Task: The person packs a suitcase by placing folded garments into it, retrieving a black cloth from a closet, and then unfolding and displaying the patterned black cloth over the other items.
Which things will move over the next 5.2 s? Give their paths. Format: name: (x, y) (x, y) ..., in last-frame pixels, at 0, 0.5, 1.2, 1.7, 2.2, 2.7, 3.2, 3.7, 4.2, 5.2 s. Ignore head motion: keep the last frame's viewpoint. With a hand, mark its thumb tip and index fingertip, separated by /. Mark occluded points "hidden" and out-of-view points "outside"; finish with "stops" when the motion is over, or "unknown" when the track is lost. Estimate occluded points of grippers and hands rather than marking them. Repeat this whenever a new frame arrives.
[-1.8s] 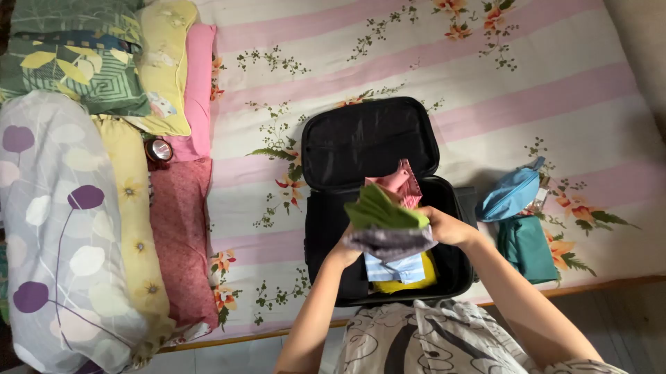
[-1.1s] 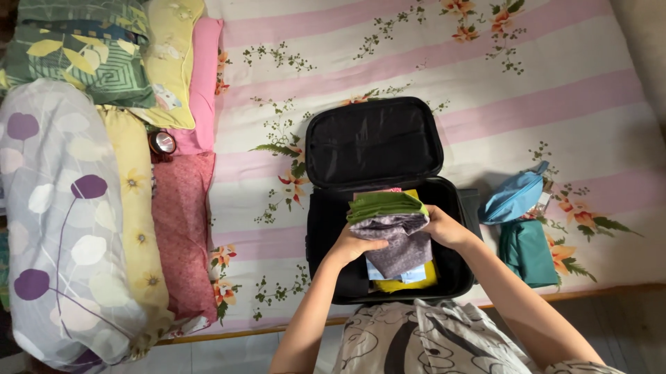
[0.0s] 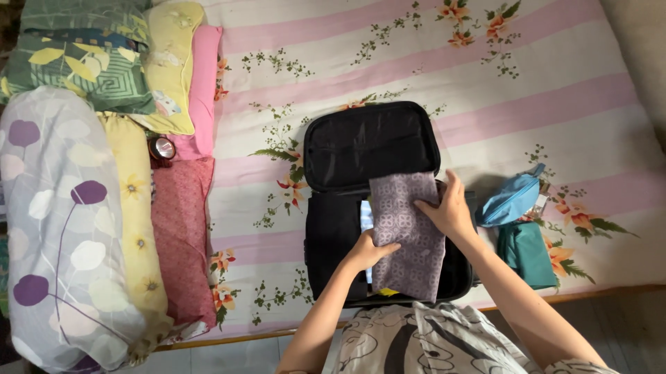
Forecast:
folded purple and green cloths: (406, 235) (407, 264) (410, 262) (394, 207) (392, 155) (402, 119) (392, 117) (367, 144) (362, 158) (338, 168)
pink patterned cloth: hidden hidden hidden (405, 245) (403, 209) (400, 176) (398, 145) (374, 183) (366, 186) (396, 171)
black suitcase: (379, 199) (379, 199) (379, 199) (379, 199) (379, 199) (379, 199) (377, 175) (377, 186) (382, 200) (377, 201)
left hand: (398, 247)/(392, 237) (403, 243)/(397, 230) (397, 260)/(393, 239) (385, 202)/(369, 194) (373, 149)/(359, 149) (348, 157)/(343, 150) (352, 146)/(345, 142) (369, 179)/(326, 148) (340, 181)/(341, 191) (337, 177)/(332, 187)
right hand: (418, 200)/(441, 177) (410, 256)/(402, 222) (415, 229)/(404, 215) (422, 184)/(400, 200) (399, 152)/(402, 148) (407, 119)/(412, 114) (399, 109)/(401, 110) (377, 138)/(392, 138) (374, 170)/(382, 146) (392, 153)/(374, 143)

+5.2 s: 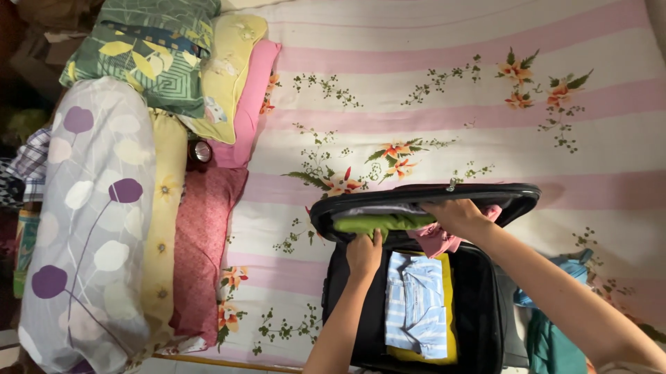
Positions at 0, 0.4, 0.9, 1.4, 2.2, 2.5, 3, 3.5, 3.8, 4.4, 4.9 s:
folded purple and green cloths: (381, 220) (404, 218) (393, 210) (392, 204) (393, 217) (369, 205) (375, 220) (412, 216) (427, 324) stops
pink patterned cloth: (441, 237) (450, 244) (436, 238) (443, 217) (424, 253) (418, 221) (416, 234) (424, 199) (450, 180) (500, 249) (472, 315)
black suitcase: (414, 262) (417, 267) (417, 269) (418, 262) (417, 275) (418, 266) (417, 275) (413, 247) (413, 253) stops
left hand: (379, 231)/(370, 239) (375, 223)/(369, 218) (390, 237)/(387, 230) (396, 235)/(396, 235) (399, 237)/(390, 233) (403, 234)/(395, 224) (398, 242)/(389, 239) (383, 224)/(384, 209) (427, 216)/(413, 174) (443, 220)/(439, 207) (425, 243)/(448, 243)
right hand: (440, 217)/(423, 203) (451, 225)/(443, 212) (452, 231)/(438, 212) (437, 213)/(435, 204) (428, 236)/(432, 215) (428, 203)/(432, 200) (417, 239)/(430, 228) (468, 184)/(460, 182) (467, 179)/(461, 185) (559, 242)/(539, 226) (527, 208)/(526, 215)

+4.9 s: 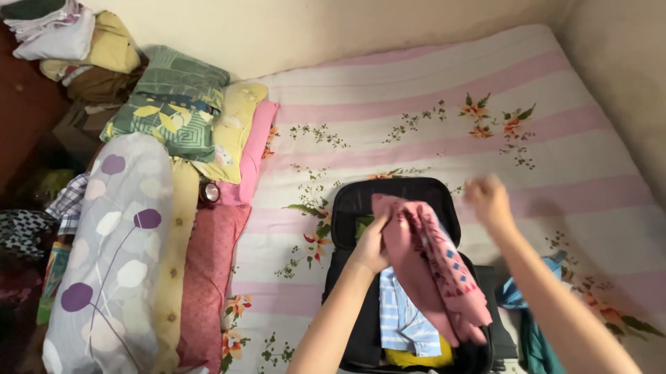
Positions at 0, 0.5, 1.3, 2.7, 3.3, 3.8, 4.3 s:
pink patterned cloth: (429, 262) (421, 240) (415, 242) (430, 224) (410, 239) (394, 268) (396, 299)
left hand: (388, 210)/(405, 209) (388, 211)/(408, 207) (380, 205)/(383, 203) (359, 206)/(366, 192) (352, 219)/(346, 207) (348, 308)/(342, 293) (360, 340)/(359, 348)
right hand: (467, 186)/(470, 193) (487, 236)/(474, 235) (458, 208)/(448, 205) (506, 193)/(491, 181) (468, 214)/(463, 209) (451, 287)/(448, 282) (450, 319)/(446, 306)

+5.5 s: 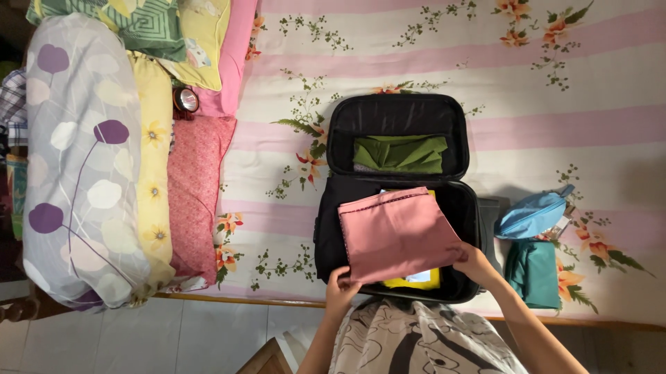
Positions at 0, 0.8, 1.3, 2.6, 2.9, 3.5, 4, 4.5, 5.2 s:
pink patterned cloth: (399, 235) (388, 209) (404, 184) (395, 119) (395, 118) (395, 128) (394, 141) (400, 148) (397, 148)
left hand: (358, 282)/(352, 273) (356, 217)/(338, 214) (388, 180)/(389, 174) (375, 138)/(372, 126) (376, 130)/(374, 124) (376, 139)/(376, 131) (383, 149)/(376, 145) (380, 147)/(373, 144) (391, 145)/(387, 143)
right hand: (455, 263)/(448, 248) (423, 199)/(429, 184) (403, 182)/(403, 147) (393, 132)/(385, 123) (395, 129)/(389, 128) (408, 136)/(399, 134) (410, 144)/(413, 138) (412, 129)/(416, 141) (399, 144)/(409, 152)

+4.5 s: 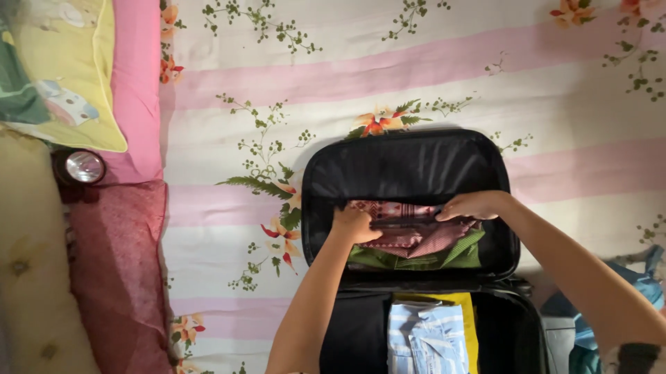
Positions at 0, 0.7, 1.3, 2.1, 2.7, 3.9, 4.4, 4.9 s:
teal folded garment: (588, 360) (588, 360) (588, 360) (588, 360) (588, 360) outside outside outside
left hand: (381, 233)/(368, 219) (399, 240)/(391, 230) (345, 208)/(339, 201) (383, 242)/(358, 215) outside outside outside outside
right hand: (433, 222)/(436, 223) (411, 239)/(426, 238) (464, 195)/(468, 189) (433, 236)/(440, 206) outside outside outside outside

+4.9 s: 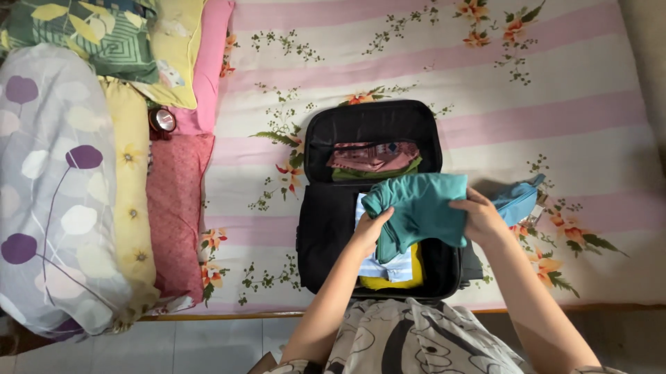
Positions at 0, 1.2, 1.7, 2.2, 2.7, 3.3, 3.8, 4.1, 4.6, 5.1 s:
teal folded garment: (418, 211) (437, 201) (425, 207) (432, 201) stops
light blue zip pouch: (516, 203) (516, 203) (516, 203) (516, 203) (509, 207) (485, 160) (430, 229) (425, 212) (356, 205) (366, 193)
left hand: (392, 209)/(392, 204) (439, 221)/(431, 209) (406, 238)/(382, 197) (408, 235)/(387, 197) (409, 239)/(386, 199) (407, 242)/(387, 201) (389, 264)/(375, 219) (382, 270)/(376, 225) (344, 225)/(318, 204) (355, 211)/(336, 176)
right hand: (451, 203)/(447, 184) (438, 216)/(447, 199) (425, 221)/(436, 206) (465, 194)/(489, 185) (490, 205)/(513, 212) (501, 176)/(504, 167) (450, 240)/(451, 227) (440, 230)/(443, 214) (383, 194)/(371, 183) (361, 209)/(361, 181)

